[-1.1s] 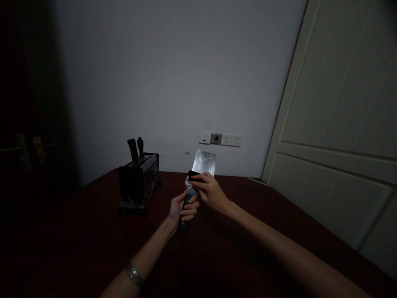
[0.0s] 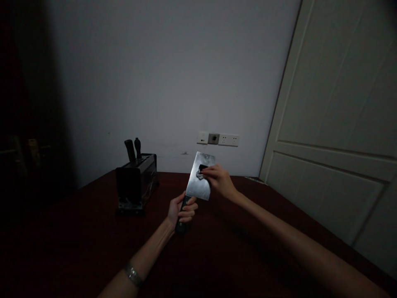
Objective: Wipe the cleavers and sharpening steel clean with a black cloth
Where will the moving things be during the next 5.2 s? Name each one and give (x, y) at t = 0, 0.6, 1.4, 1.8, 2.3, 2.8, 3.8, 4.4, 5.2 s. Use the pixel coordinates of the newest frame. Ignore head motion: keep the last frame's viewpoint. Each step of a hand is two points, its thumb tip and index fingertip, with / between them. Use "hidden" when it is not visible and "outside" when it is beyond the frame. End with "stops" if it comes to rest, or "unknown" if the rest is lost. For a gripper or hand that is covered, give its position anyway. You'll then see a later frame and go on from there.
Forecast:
steel cleaver with black handle: (195, 184) (197, 184) (196, 188) (196, 188) (198, 171) (193, 183) (194, 183) (196, 188) (199, 185)
black and white cloth: (202, 171) (211, 156) (193, 178) (193, 175) (189, 186) (199, 182) (200, 173) (195, 177) (201, 164)
right hand: (205, 175)/(200, 173) (211, 163)/(207, 160) (197, 184)/(190, 184) (194, 187)/(189, 187) (195, 190)/(191, 193) (204, 190)/(197, 192) (201, 183)/(196, 183) (198, 189)/(192, 190) (203, 169)/(199, 169)

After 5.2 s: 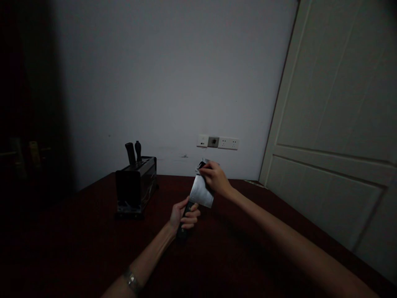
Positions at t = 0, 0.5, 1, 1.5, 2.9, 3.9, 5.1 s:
black and white cloth: (201, 167) (200, 169) (196, 180) (197, 168) (213, 173) (198, 194) (202, 190)
right hand: (203, 173)/(199, 172) (202, 173)/(198, 172) (198, 185)/(193, 183) (199, 171)/(195, 171) (211, 182)/(208, 180) (204, 200)/(197, 199) (203, 199)/(199, 198)

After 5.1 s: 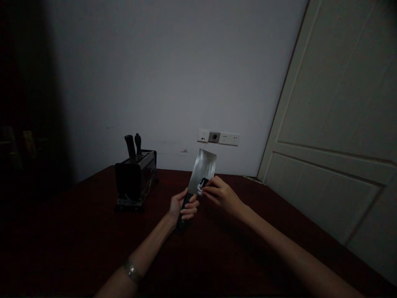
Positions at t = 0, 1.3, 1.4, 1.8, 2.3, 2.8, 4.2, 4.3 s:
black and white cloth: (203, 185) (213, 170) (216, 176) (216, 189) (210, 197) (211, 208) (219, 211) (219, 211)
left hand: (189, 189)/(189, 201) (195, 192)/(196, 205) (196, 193)/(197, 206) (195, 191)/(195, 201) (196, 191)/(197, 201) (196, 190)/(199, 200) (200, 193)/(204, 197) (201, 194)/(205, 197)
right hand: (204, 194)/(200, 192) (213, 171)/(212, 167) (216, 170)/(216, 167) (217, 177)/(217, 175) (211, 197)/(209, 195) (213, 193)/(208, 199) (203, 194)/(193, 206) (202, 194)/(194, 208)

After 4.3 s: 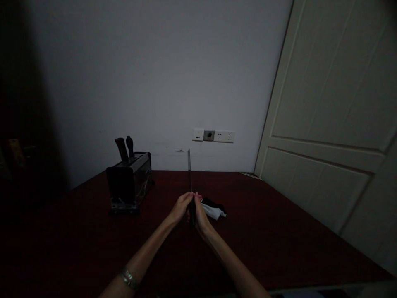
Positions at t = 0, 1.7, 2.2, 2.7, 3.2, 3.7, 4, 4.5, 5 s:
steel cleaver with black handle: (190, 181) (198, 177) (197, 177) (196, 179) (197, 181) (198, 180) (197, 183) (197, 186) (191, 183)
black and white cloth: (214, 209) (221, 211) (189, 194) (195, 161) (196, 178) (199, 174) (196, 163) (195, 166) (189, 158)
left hand: (195, 193)/(200, 197) (204, 206)/(205, 205) (190, 189)/(190, 189) (186, 168)/(197, 156) (200, 192)/(201, 172) (200, 185)/(205, 167) (200, 175)/(202, 158) (202, 172)/(201, 156) (199, 164)/(195, 150)
right hand: (197, 194)/(189, 208) (208, 191)/(204, 208) (206, 192)/(205, 209) (205, 193)/(204, 210) (205, 193)/(203, 211) (205, 193)/(204, 212) (204, 193)/(202, 213) (202, 195)/(200, 215) (201, 195)/(199, 216)

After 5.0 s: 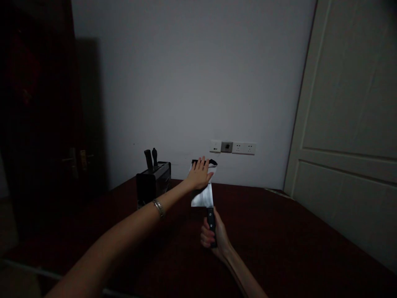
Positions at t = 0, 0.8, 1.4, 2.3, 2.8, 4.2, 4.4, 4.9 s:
steel cleaver with black handle: (205, 194) (212, 197) (210, 192) (205, 192) (205, 194) (211, 196) (210, 196) (206, 193)
black and white cloth: (203, 169) (209, 182) (209, 178) (202, 167) (206, 169) (210, 172) (208, 174) (202, 169)
left hand: (214, 175)/(210, 162) (217, 192)/(216, 175) (208, 182)/(210, 177) (210, 172)/(205, 157) (214, 174)/(209, 159) (218, 179)/(214, 163) (215, 180)/(212, 165) (209, 175)/(205, 161)

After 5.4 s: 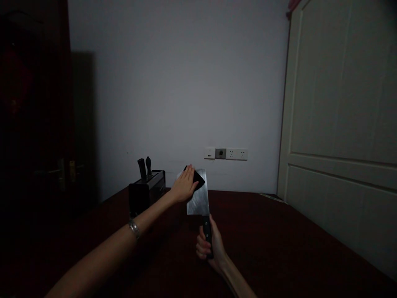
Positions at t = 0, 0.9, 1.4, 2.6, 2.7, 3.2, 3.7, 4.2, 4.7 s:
steel cleaver with black handle: (200, 200) (205, 203) (201, 177) (204, 208) (204, 207) (201, 177) (206, 199) stops
black and white cloth: (194, 180) (202, 194) (205, 195) (200, 190) (200, 190) (200, 198) (197, 198) (192, 192) (194, 194)
left hand: (198, 183)/(195, 170) (207, 206)/(210, 187) (211, 205)/(214, 187) (208, 199)/(207, 182) (208, 200)/(206, 180) (207, 213)/(211, 190) (202, 210)/(208, 189) (197, 203)/(202, 184) (199, 208)/(205, 188)

